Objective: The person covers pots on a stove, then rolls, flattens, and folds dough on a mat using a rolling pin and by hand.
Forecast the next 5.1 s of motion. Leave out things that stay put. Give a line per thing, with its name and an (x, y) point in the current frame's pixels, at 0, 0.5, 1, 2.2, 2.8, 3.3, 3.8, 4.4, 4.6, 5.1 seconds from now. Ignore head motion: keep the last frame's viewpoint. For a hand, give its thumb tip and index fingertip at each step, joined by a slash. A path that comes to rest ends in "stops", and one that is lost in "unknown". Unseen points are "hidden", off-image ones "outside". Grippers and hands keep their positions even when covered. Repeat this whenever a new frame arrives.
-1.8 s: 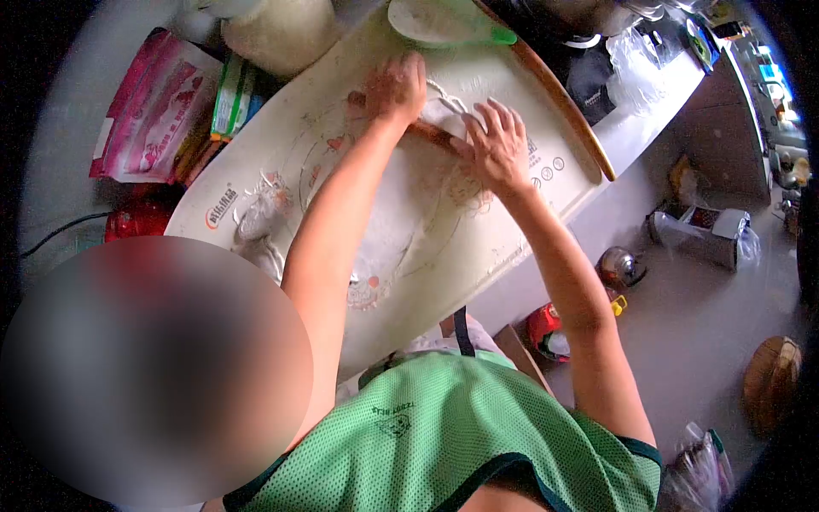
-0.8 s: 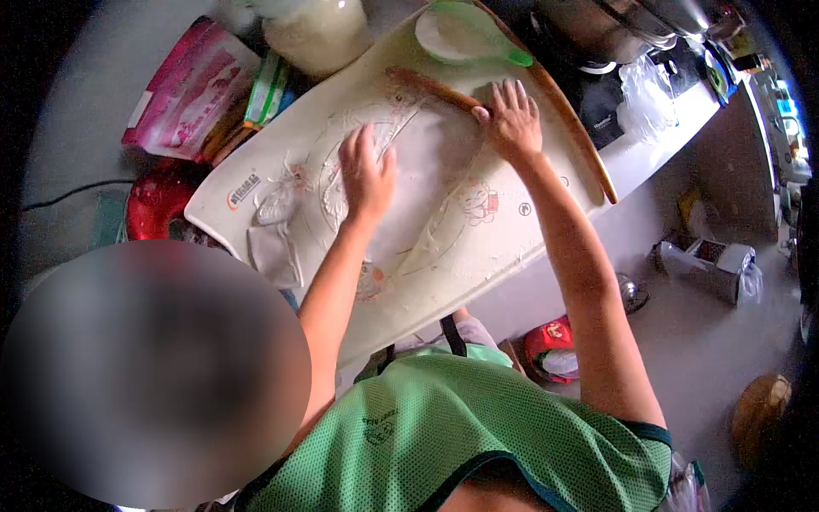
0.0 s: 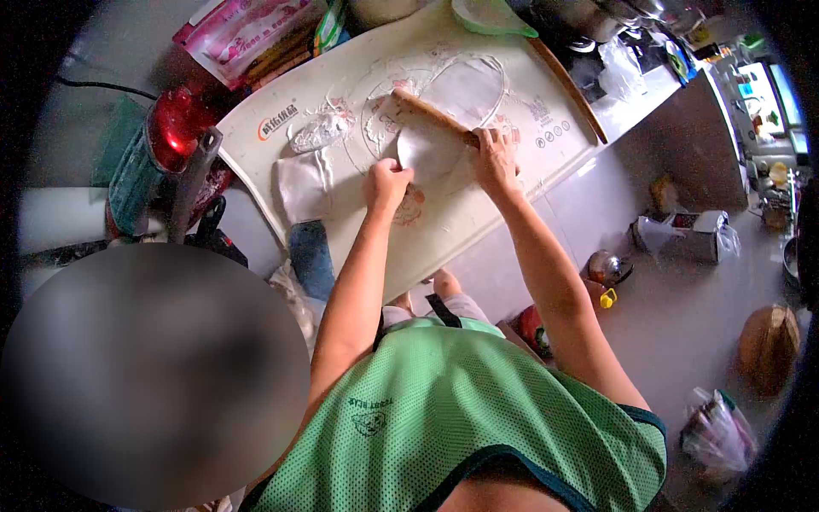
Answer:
short wooden rolling pin: (453, 127) (436, 176) (444, 127) (455, 111) (457, 123) (461, 106) (466, 79) (498, 68) (486, 76) (430, 80)
long oval dough sheet: (445, 118) (425, 167) (428, 166) (419, 167) (417, 171) (414, 173) (419, 158) (418, 152) (416, 154) (416, 159)
left hand: (407, 173)/(402, 173) (399, 221)/(403, 223) (405, 220)/(405, 225) (385, 240)/(389, 245) (382, 241)/(384, 244) (381, 245)/(381, 253) (373, 238)/(374, 247) (365, 237)/(367, 243) (366, 238)/(366, 243) (359, 239)/(364, 247)
right hand: (477, 147)/(478, 133) (458, 194)/(461, 172) (420, 101)/(437, 78) (417, 85)/(436, 62) (439, 124)/(440, 107) (417, 88)/(440, 66) (429, 51)/(438, 39) (487, 68)/(489, 57) (476, 78)/(471, 65) (399, 87)/(396, 58)

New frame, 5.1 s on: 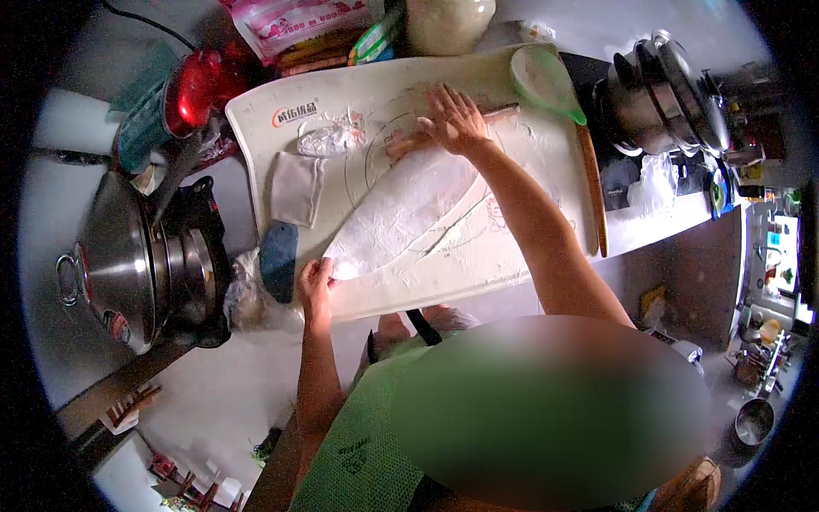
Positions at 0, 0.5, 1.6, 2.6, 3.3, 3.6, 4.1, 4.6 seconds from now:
short wooden rolling pin: (454, 131) (484, 143) (522, 131) (522, 131) (522, 131) (523, 125) (426, 120) (484, 123)
long oval dough sheet: (407, 205) (407, 207) (449, 167) (434, 153) (387, 206) (382, 205) (387, 203) (413, 207)
left hand: (325, 258)/(327, 266) (336, 259)/(336, 263) (374, 88)/(364, 85) (446, 164)/(452, 158) (372, 261)/(380, 257) (352, 268)/(356, 269) (366, 265)/(366, 262) (385, 268)/(386, 268)
right hand: (421, 126)/(432, 94) (503, 159)/(505, 140) (530, 215)/(525, 215) (455, 192)/(471, 161) (442, 218)/(459, 189) (521, 137)/(529, 112) (422, 130)/(431, 115) (475, 134)/(482, 125)

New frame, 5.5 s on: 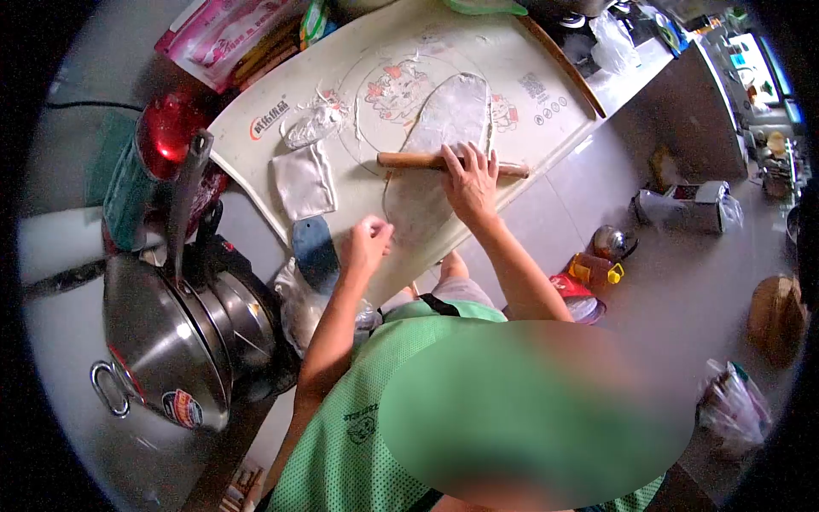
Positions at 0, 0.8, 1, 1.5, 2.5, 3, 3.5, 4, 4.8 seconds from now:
short wooden rolling pin: (452, 163) (466, 103) (463, 142) (472, 110) (475, 94) (484, 52) (490, 60) (506, 58) (470, 120)
long oval dough sheet: (438, 160) (445, 141) (448, 137) (446, 141) (451, 128) (452, 108) (457, 110) (456, 111) (449, 125)
left hand: (390, 227)/(385, 230) (457, 72)/(441, 44) (438, 148)/(430, 111) (446, 120)/(436, 87) (453, 96)/(441, 59) (454, 23)/(446, 23) (460, 55)/(457, 36) (437, 124)/(413, 98) (421, 189)/(418, 191)
right hand: (446, 176)/(449, 145) (484, 84)/(501, 66) (468, 161)/(485, 130) (497, 134)/(501, 112) (507, 121)/(506, 99) (511, 42)/(518, 38) (518, 78)/(519, 64) (510, 67)/(513, 56) (476, 127)/(479, 113)

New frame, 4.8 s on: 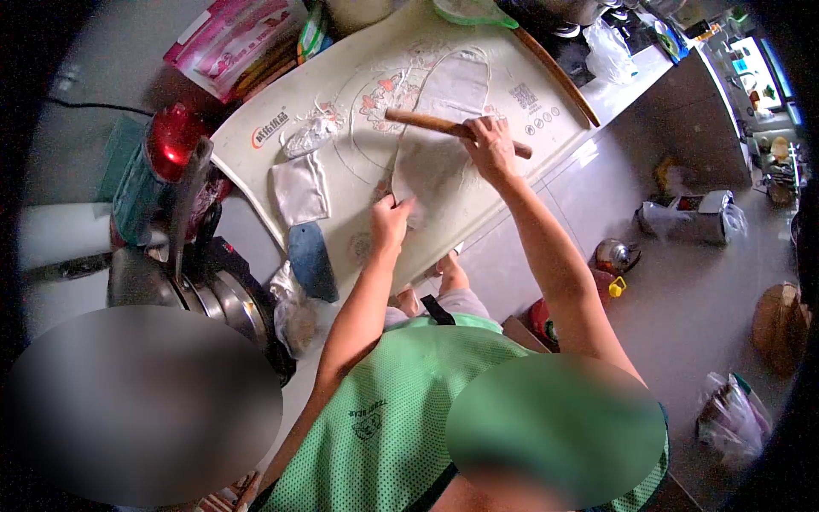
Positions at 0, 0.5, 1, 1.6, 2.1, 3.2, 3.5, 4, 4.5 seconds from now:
short wooden rolling pin: (459, 131) (434, 171) (452, 117) (459, 108) (466, 82) (437, 96) (451, 102) (466, 104) (397, 183)
long oval dough sheet: (440, 136) (421, 182) (419, 160) (425, 155) (435, 140) (442, 118) (434, 119) (432, 122) (421, 140)
left hand: (411, 198)/(409, 200) (404, 208)/(383, 174) (445, 89)/(433, 63) (444, 104)/(428, 69) (456, 60)/(436, 35) (433, 124)/(419, 100) (445, 130)/(432, 107) (457, 139)/(445, 119) (388, 221)/(365, 205)
right hand: (465, 137)/(468, 123) (438, 189)/(446, 157) (460, 103)/(478, 81) (477, 127)/(485, 99) (486, 108)/(485, 82) (445, 78)/(443, 50) (462, 75)/(462, 50) (502, 84)/(506, 55) (405, 153)/(395, 109)

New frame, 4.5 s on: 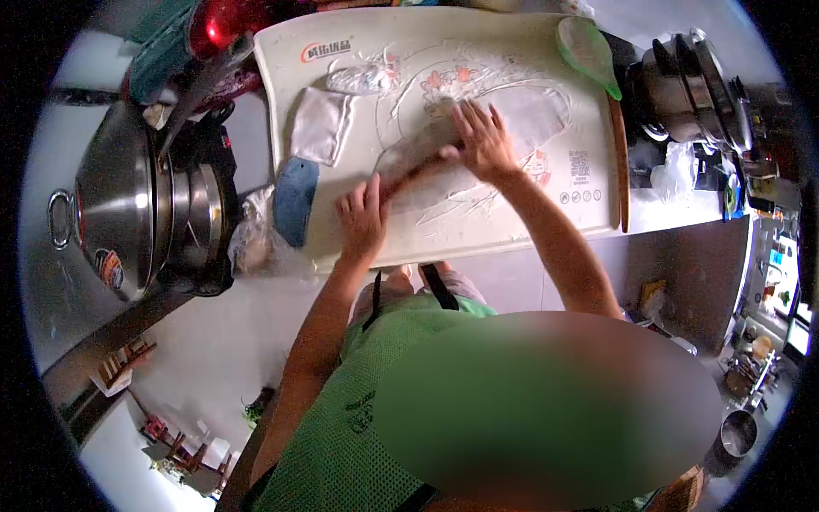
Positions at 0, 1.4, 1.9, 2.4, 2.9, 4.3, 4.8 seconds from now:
short wooden rolling pin: (416, 174) (431, 187) (473, 142) (464, 166) (428, 183) (517, 126) (511, 136)
long oval dough sheet: (463, 147) (455, 157) (467, 143) (467, 143) (434, 163) (445, 152) (450, 151)
left hand: (386, 202)/(374, 176) (391, 186)/(390, 186) (391, 183)/(394, 184) (396, 184)/(397, 184) (369, 224)/(367, 185) (382, 229)/(381, 178) (414, 206)/(415, 155)
right hand: (441, 151)/(457, 104) (416, 194)/(439, 169) (469, 103)/(493, 92) (460, 171)/(466, 155) (394, 177)/(429, 156) (503, 81)/(529, 72) (493, 131)/(503, 114)

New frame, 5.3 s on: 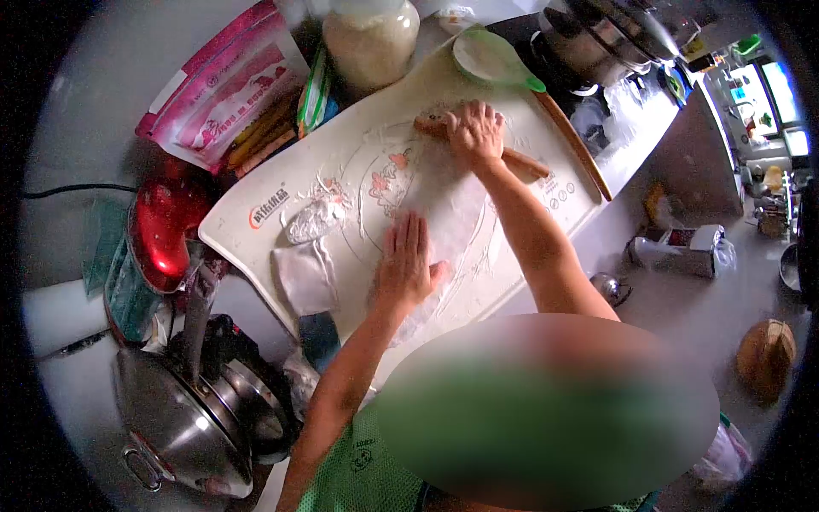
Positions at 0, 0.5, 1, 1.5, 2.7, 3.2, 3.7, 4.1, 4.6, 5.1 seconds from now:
short wooden rolling pin: (485, 147) (485, 153) (506, 156) (513, 165) (444, 187) (450, 145) (501, 133) (518, 122) stops
long oval dough sheet: (438, 230) (436, 227) (441, 225) (443, 227) (412, 247) (417, 233) (424, 230) (423, 239) (428, 240) (431, 244)
left hand: (443, 264)/(420, 219) (443, 263)/(422, 219) (430, 218)/(403, 195) (431, 206)/(416, 209) (452, 292)/(418, 242) (447, 280)/(410, 240) (426, 232)/(398, 212) (394, 259)/(373, 245) (382, 326)/(369, 330) (347, 285)/(338, 289)
right hand: (453, 118)/(466, 107) (468, 155)/(467, 136) (486, 156)/(491, 141) (495, 162)/(499, 148) (418, 183)/(435, 147) (434, 123)/(439, 103) (498, 142)/(498, 126) (437, 153)/(438, 130) (489, 134)/(493, 134) (513, 167)/(524, 141)

